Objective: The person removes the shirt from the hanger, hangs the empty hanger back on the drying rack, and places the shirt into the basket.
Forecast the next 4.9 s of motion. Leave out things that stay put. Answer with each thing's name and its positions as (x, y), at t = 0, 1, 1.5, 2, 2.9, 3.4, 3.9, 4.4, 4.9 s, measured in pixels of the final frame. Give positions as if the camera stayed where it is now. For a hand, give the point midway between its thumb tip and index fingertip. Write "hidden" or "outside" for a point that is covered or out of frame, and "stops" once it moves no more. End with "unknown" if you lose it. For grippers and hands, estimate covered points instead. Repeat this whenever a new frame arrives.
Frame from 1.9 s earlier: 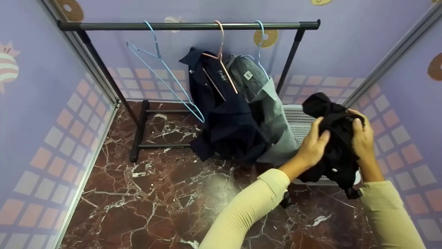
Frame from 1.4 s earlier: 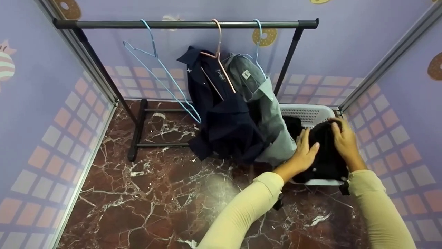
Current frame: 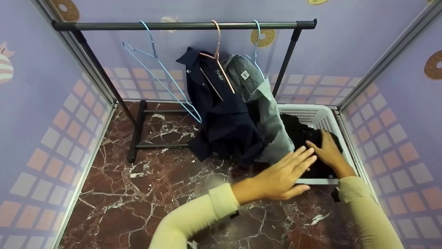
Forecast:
black shirt: (309, 142) (308, 144) (309, 145) (310, 145) (312, 155) stops
left hand: (308, 168) (199, 138) (194, 137) (189, 138) (190, 136) (188, 120) (191, 107) (194, 101) (194, 101)
right hand: (312, 131) (288, 138) (285, 149) (286, 151) (298, 126) (302, 110) (264, 115) (238, 105) (234, 102)

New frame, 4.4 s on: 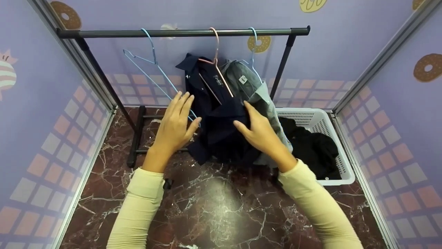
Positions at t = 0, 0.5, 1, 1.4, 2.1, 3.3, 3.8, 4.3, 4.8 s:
navy blue shirt: (218, 116) (216, 114) (214, 116) (214, 116) (218, 112) (224, 121) (227, 133) (233, 141) (233, 148)
pink hanger: (215, 73) (214, 72) (213, 73) (211, 74) (216, 65) (227, 87) (229, 105) (234, 119) (231, 130)
left hand: (194, 105) (194, 104) (193, 101) (192, 95) (188, 83) (182, 81) (186, 93) (192, 115) (189, 134)
right hand: (237, 108) (233, 105) (234, 104) (233, 104) (239, 101) (255, 122) (264, 133) (273, 139) (270, 143)

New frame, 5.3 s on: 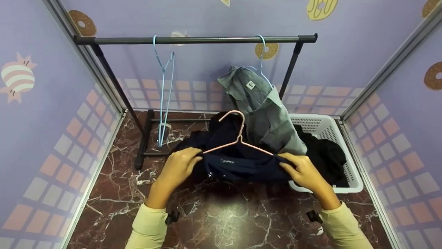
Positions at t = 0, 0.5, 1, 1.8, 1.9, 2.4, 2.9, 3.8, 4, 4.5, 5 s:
pink hanger: (239, 147) (240, 149) (240, 145) (242, 142) (243, 141) (238, 142) (237, 141) (235, 141) (233, 141) (228, 140) (224, 141)
left hand: (200, 152) (201, 152) (204, 147) (213, 141) (215, 139) (230, 136) (233, 134) (230, 133) (229, 133) (223, 132) (217, 131)

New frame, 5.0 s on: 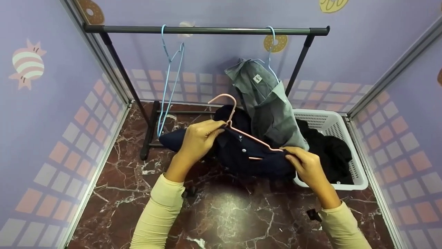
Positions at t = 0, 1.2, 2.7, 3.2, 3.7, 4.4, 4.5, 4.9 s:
navy blue shirt: (242, 149) (233, 151) (233, 157) (233, 155) (230, 156) (229, 157) stops
pink hanger: (229, 133) (224, 127) (233, 130) (242, 130) (255, 129) (299, 117) (296, 116) (278, 117)
left hand: (223, 124) (216, 118) (227, 119) (224, 120) (217, 121) (212, 117) (217, 120) (248, 142)
right hand: (282, 149) (285, 153) (267, 145) (277, 146) (294, 145) (330, 143) (328, 142) (312, 141)

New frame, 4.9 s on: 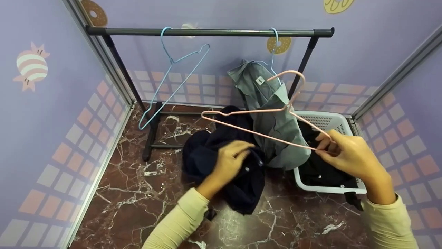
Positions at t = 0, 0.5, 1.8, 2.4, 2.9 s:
navy blue shirt: (228, 160) (233, 159) (235, 167) stops
pink hanger: (280, 120) (270, 116) (262, 106) (259, 108) (257, 107)
left hand: (250, 145) (282, 172) (228, 124) (202, 51) (195, 34)
right hand: (315, 144) (304, 142) (291, 139) (288, 140) (287, 139)

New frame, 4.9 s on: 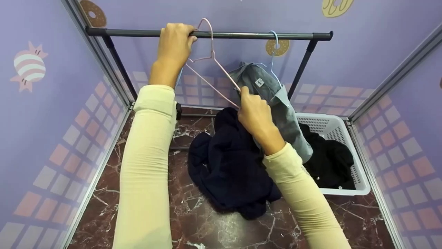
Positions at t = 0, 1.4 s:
pink hanger: (212, 69) (204, 81)
left hand: (195, 33) (198, 24)
right hand: (243, 100) (238, 115)

